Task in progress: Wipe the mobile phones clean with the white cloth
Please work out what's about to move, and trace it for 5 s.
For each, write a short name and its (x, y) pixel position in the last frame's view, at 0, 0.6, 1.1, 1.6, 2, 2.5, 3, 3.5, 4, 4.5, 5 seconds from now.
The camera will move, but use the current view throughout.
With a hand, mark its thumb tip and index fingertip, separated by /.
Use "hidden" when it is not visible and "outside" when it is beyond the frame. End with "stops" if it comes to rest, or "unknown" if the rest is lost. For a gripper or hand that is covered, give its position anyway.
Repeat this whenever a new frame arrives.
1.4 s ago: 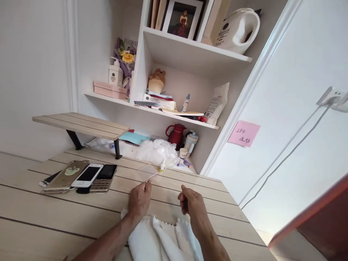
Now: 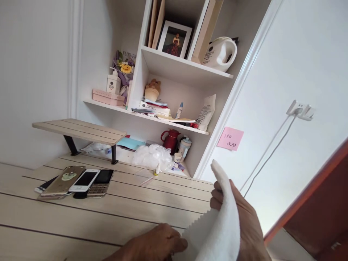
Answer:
white cloth: (220, 228) (179, 217) (156, 210) (159, 221) (160, 226) (160, 225) (167, 227) (176, 234) (160, 226) (186, 236) (186, 235)
gold keypad phone: (101, 183) (101, 183) (101, 183) (101, 183) (103, 180) (106, 170) (146, 193) (152, 209) (145, 204) (147, 209) (145, 205)

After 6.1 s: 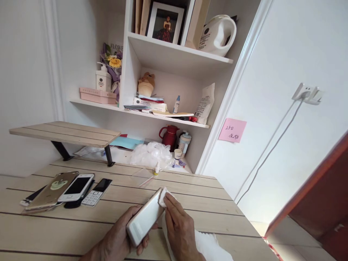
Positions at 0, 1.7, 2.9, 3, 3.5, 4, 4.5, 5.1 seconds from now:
white cloth: (201, 244) (192, 246) (193, 244) (190, 244) (196, 244) stops
gold keypad phone: (147, 217) (146, 216) (148, 218) (148, 218) (153, 220) (153, 223) stops
left hand: (143, 205)/(151, 215) (140, 205)/(146, 219) (149, 219)/(157, 216) (150, 219)/(157, 217) (153, 230)/(159, 216) (153, 231)/(161, 216) stops
right hand: (169, 211)/(161, 199) (150, 233)/(144, 220) (159, 225)/(151, 213) (154, 229)/(146, 217) (162, 222)/(154, 210) (165, 218)/(157, 209) (169, 214)/(161, 206) (166, 217)/(158, 210)

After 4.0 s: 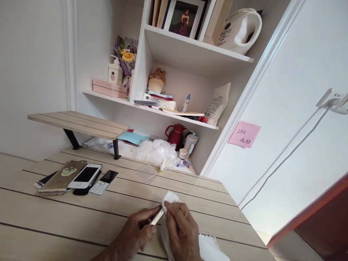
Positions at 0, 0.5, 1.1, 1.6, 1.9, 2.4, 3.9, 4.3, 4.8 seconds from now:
right hand: (170, 216)/(163, 206) (174, 211)/(167, 203) (171, 215)/(164, 207) (168, 217)/(161, 210) (176, 210)/(169, 204) (175, 211)/(167, 205) (177, 215)/(167, 208) (178, 213)/(168, 206) (180, 209)/(172, 201)

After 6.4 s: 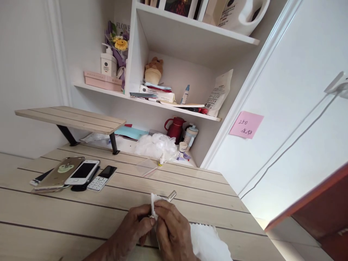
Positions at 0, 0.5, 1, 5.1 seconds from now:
white cloth: (200, 241) (203, 243) (192, 244) (186, 242)
right hand: (163, 218)/(153, 211) (161, 223)/(151, 215) (153, 233)/(141, 228) (145, 239)/(136, 230)

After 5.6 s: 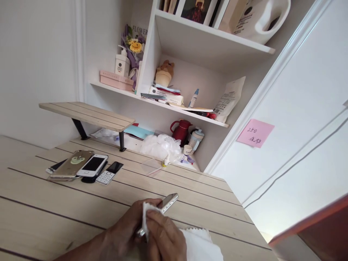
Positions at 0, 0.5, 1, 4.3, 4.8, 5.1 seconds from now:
right hand: (153, 231)/(145, 221) (162, 223)/(155, 210) (158, 224)/(152, 213) (150, 232)/(143, 221) (151, 230)/(144, 219) (149, 231)/(144, 218)

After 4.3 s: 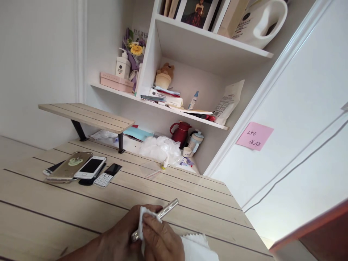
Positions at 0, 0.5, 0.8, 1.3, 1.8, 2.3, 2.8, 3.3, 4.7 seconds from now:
white cloth: (190, 246) (192, 246) (189, 246) (166, 236) (166, 236) (168, 236) (171, 232) (174, 234) (195, 246)
gold keypad phone: hidden hidden hidden (149, 224) (150, 223) (152, 224) (154, 228) (157, 230) (156, 220)
right hand: (148, 237)/(141, 225) (148, 235)/(142, 223) (147, 236)/(141, 222) (173, 216)/(167, 202) (174, 215)/(167, 202) (177, 213)/(171, 200) (178, 208)/(174, 197) (180, 206)/(175, 196) (164, 233)/(155, 222)

